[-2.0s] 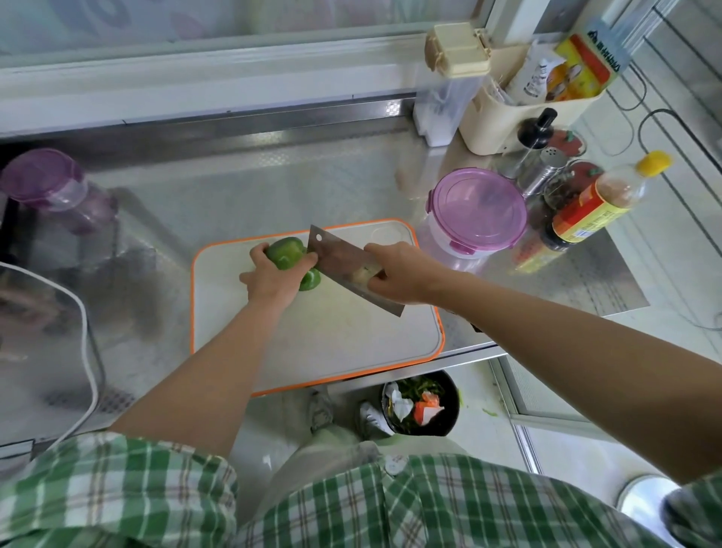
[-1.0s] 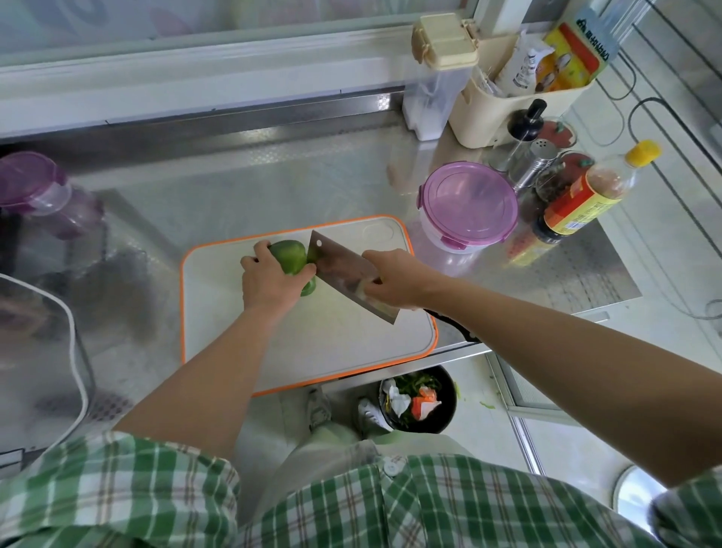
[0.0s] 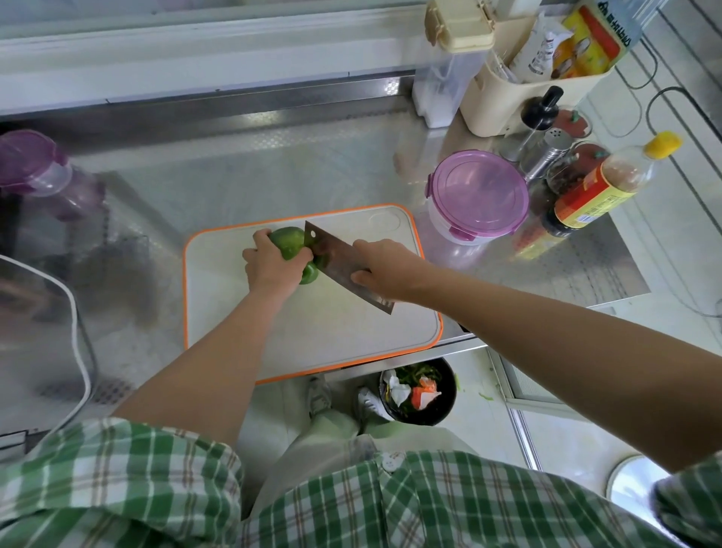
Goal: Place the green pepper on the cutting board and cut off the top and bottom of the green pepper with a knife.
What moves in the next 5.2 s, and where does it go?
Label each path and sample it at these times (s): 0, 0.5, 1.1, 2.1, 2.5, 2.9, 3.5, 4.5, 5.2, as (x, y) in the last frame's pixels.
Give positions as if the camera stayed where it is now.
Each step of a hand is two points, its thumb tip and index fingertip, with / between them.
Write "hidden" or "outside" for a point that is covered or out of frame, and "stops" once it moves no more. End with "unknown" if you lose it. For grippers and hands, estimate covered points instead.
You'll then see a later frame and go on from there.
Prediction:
green bell pepper: (291, 249) (290, 242) (288, 241) (287, 236) (287, 229) (282, 239) (278, 261) (250, 254) (257, 253)
cleaver with black handle: (349, 266) (341, 260) (334, 256) (320, 243) (312, 234) (317, 231) (334, 248) (309, 249) (316, 252)
left hand: (308, 250)/(272, 236) (304, 238)/(273, 234) (302, 233)/(270, 235) (294, 222)/(266, 229) (299, 221)/(268, 231) (286, 220)/(263, 233) (274, 243)/(259, 248) (254, 247)/(230, 245) (279, 259)/(237, 240)
right hand: (355, 267)/(362, 262) (351, 258)/(358, 257) (358, 267)/(353, 259) (357, 259)/(340, 245) (349, 260)/(332, 246) (335, 247)/(339, 240) (351, 253)/(361, 253) (335, 252)/(342, 251) (330, 250)/(349, 255)

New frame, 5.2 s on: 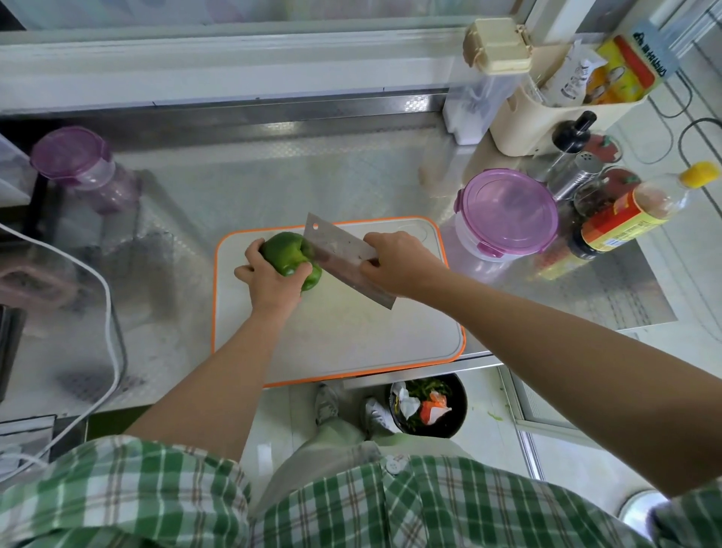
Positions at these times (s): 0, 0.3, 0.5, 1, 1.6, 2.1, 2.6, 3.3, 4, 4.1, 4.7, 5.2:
green bell pepper: (289, 256) (292, 258) (297, 254) (291, 258) (289, 260) (288, 260) (272, 262) (284, 260) stops
cleaver with black handle: (350, 259) (348, 260) (346, 255) (363, 257) (362, 263) (357, 265) (382, 238) (392, 241) (373, 265) (366, 277) (366, 292) (370, 302)
small green pepper stem scraps: hidden hidden hidden (343, 278) (343, 278) (343, 278) (343, 278) (343, 278) (330, 267) (329, 276) (339, 291) (357, 288)
left hand: (309, 264)/(270, 243) (314, 268)/(273, 245) (320, 265)/(277, 244) (316, 268)/(273, 245) (309, 267)/(271, 246) (308, 266)/(271, 245) (291, 266)/(253, 246) (298, 270)/(261, 236) (289, 300)/(285, 308) (306, 311)/(302, 309) (326, 299)/(320, 287) (337, 297)/(332, 280)
right hand: (364, 259)/(382, 264) (343, 256)/(369, 261) (334, 258)/(364, 264) (374, 253)/(383, 257) (370, 264)/(380, 265) (369, 265)/(378, 268) (394, 251)/(392, 249) (415, 251)/(409, 245) (406, 271)/(392, 259) (400, 278)/(386, 263) (401, 295)/(389, 279) (396, 305)/(386, 291)

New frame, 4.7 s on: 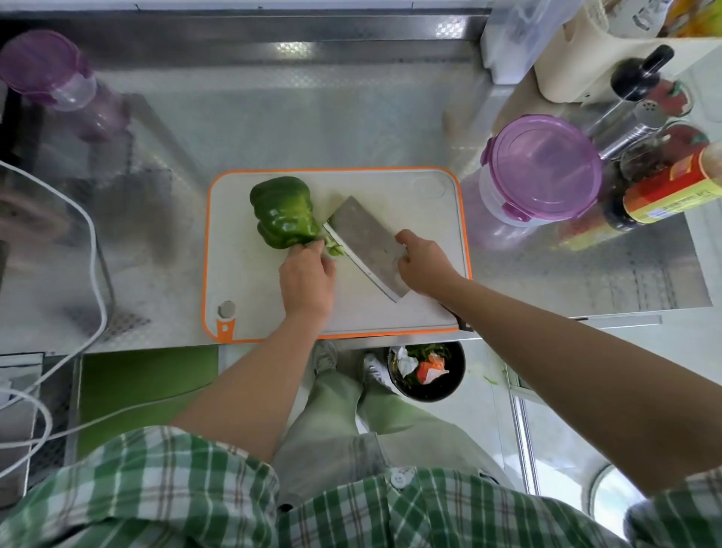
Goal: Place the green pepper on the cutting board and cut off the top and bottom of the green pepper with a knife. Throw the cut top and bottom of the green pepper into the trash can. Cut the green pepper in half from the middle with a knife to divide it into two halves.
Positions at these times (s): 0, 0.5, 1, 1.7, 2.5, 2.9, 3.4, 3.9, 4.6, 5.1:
green bell pepper: (284, 211) (284, 211) (284, 211) (284, 211) (284, 211) (284, 211) (284, 211) (288, 206) (305, 200) (299, 194)
cleaver with black handle: (371, 250) (375, 261) (418, 283) (553, 397) (579, 386) (571, 367) (491, 289) (364, 222) (361, 190) (371, 205)
small green pepper stem scraps: (334, 249) (357, 246) (453, 301) (719, 486) hidden hidden hidden hidden hidden hidden
left hand: (327, 254)/(322, 240) (339, 253)/(335, 234) (389, 270)/(392, 248) (528, 373)/(527, 368) (515, 394)/(549, 364) (509, 397)/(541, 366) (416, 296)/(402, 287) (315, 218)/(261, 180) (300, 193)/(288, 174) (300, 181)/(282, 175)
right hand: (410, 256)/(398, 237) (403, 267)/(394, 250) (446, 299)/(435, 281) (581, 418)/(567, 402) (605, 409)/(593, 393) (597, 386)/(587, 370) (513, 309)/(504, 290) (387, 241)/(381, 229) (377, 212)/(378, 201) (384, 210)/(399, 213)

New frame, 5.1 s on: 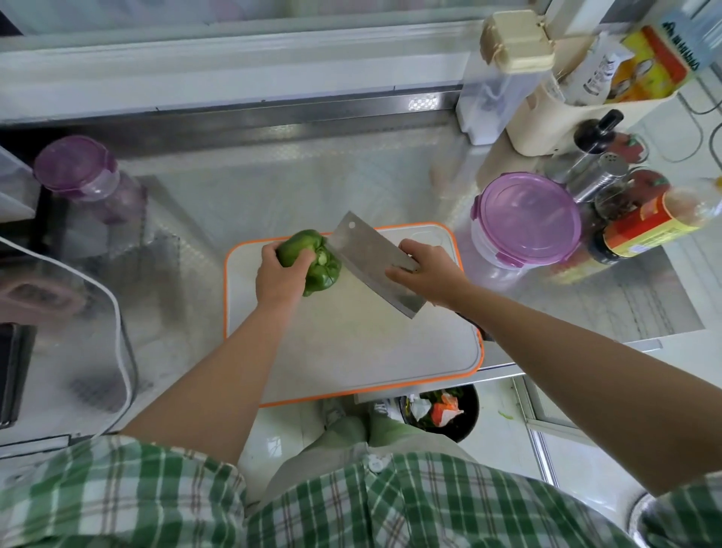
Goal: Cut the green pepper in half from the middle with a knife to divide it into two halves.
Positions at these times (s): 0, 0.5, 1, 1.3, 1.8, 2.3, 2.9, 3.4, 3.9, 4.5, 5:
cleaver with black handle: (378, 266) (374, 271) (378, 265) (377, 276) (377, 276) (382, 274) (377, 281) (376, 291) stops
left hand: (312, 251)/(294, 244) (308, 253)/(285, 246) (305, 258)/(283, 251) (300, 254)/(288, 258) (323, 264)/(290, 251) (316, 263)/(297, 240) (308, 262)/(293, 241) (311, 262)/(291, 243) (310, 267)/(285, 250) (320, 265)/(289, 248) (316, 274)/(289, 252)
right hand: (390, 269)/(404, 271) (385, 269)/(399, 267) (393, 265)/(407, 261) (389, 275)/(403, 271) (380, 271)/(396, 264) (376, 265)/(385, 251) (359, 279)/(379, 266) (354, 283)/(369, 284) (350, 287)/(368, 282) (356, 285)/(381, 280) (355, 287)/(377, 283)

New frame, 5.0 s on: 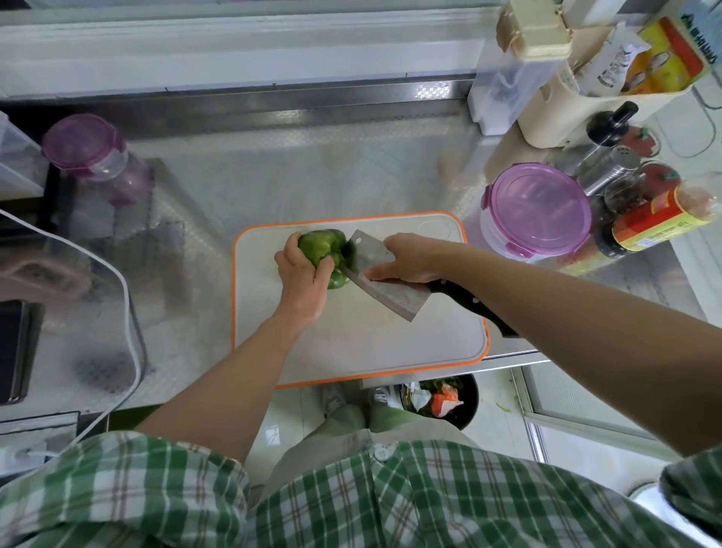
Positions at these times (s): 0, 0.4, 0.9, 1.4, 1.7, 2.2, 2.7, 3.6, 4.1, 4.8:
green bell pepper: (324, 255) (324, 257) (325, 260) (323, 270) (334, 269) (331, 267) (333, 264) (333, 266) (332, 266) (328, 268)
cleaver with black handle: (386, 278) (382, 289) (383, 291) (384, 282) (391, 287) (389, 283) (383, 289) (383, 291) (379, 296) (381, 300)
left hand: (326, 259)/(299, 236) (327, 264)/(298, 240) (329, 268)/(299, 246) (324, 247)/(305, 247) (331, 251)/(309, 248) (328, 248)/(306, 247) (328, 249)/(304, 249) (325, 249)/(303, 248) (325, 251)/(302, 249) (317, 254)/(298, 254)
right hand: (365, 272)/(388, 269) (360, 280)/(382, 283) (361, 282)/(383, 282) (365, 275)/(372, 258) (373, 280)/(386, 271) (367, 274)/(390, 270) (362, 278)/(389, 277) (364, 276)/(390, 279) (358, 283)/(381, 283) (363, 285)/(392, 291)

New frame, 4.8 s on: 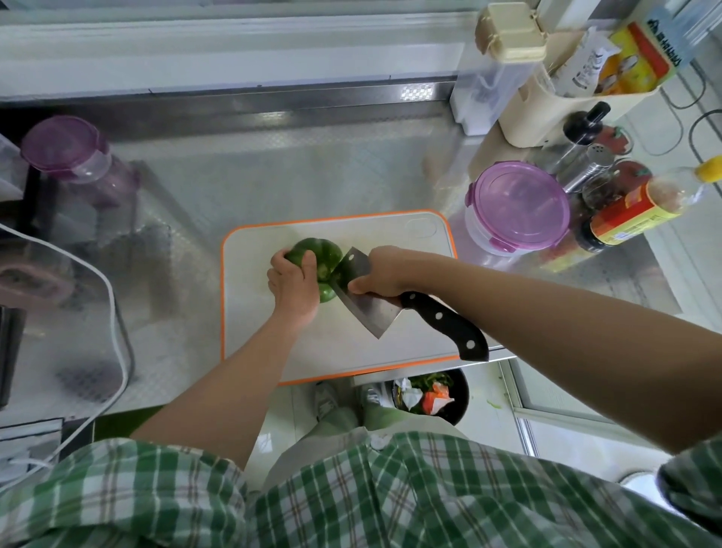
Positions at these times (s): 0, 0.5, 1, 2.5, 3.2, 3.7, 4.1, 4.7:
green bell pepper: (317, 267) (316, 266) (319, 266) (317, 270) (311, 253) (319, 261) (319, 269) (317, 272)
cleaver with black handle: (370, 295) (367, 291) (370, 291) (367, 292) (387, 266) (378, 280) (376, 281) (368, 277)
left hand: (305, 252)/(286, 254) (306, 250)/(287, 253) (311, 253)/(290, 253) (308, 259)/(287, 261) (309, 251)/(280, 243) (328, 257)/(285, 257) (323, 257)/(287, 273) (313, 264)/(286, 276)
right hand: (351, 281)/(380, 286) (350, 275)/(376, 277) (353, 276)/(386, 285) (342, 279)/(380, 294) (369, 253)/(401, 255) (364, 263)/(393, 264) (361, 268)/(388, 276) (351, 268)/(388, 280)

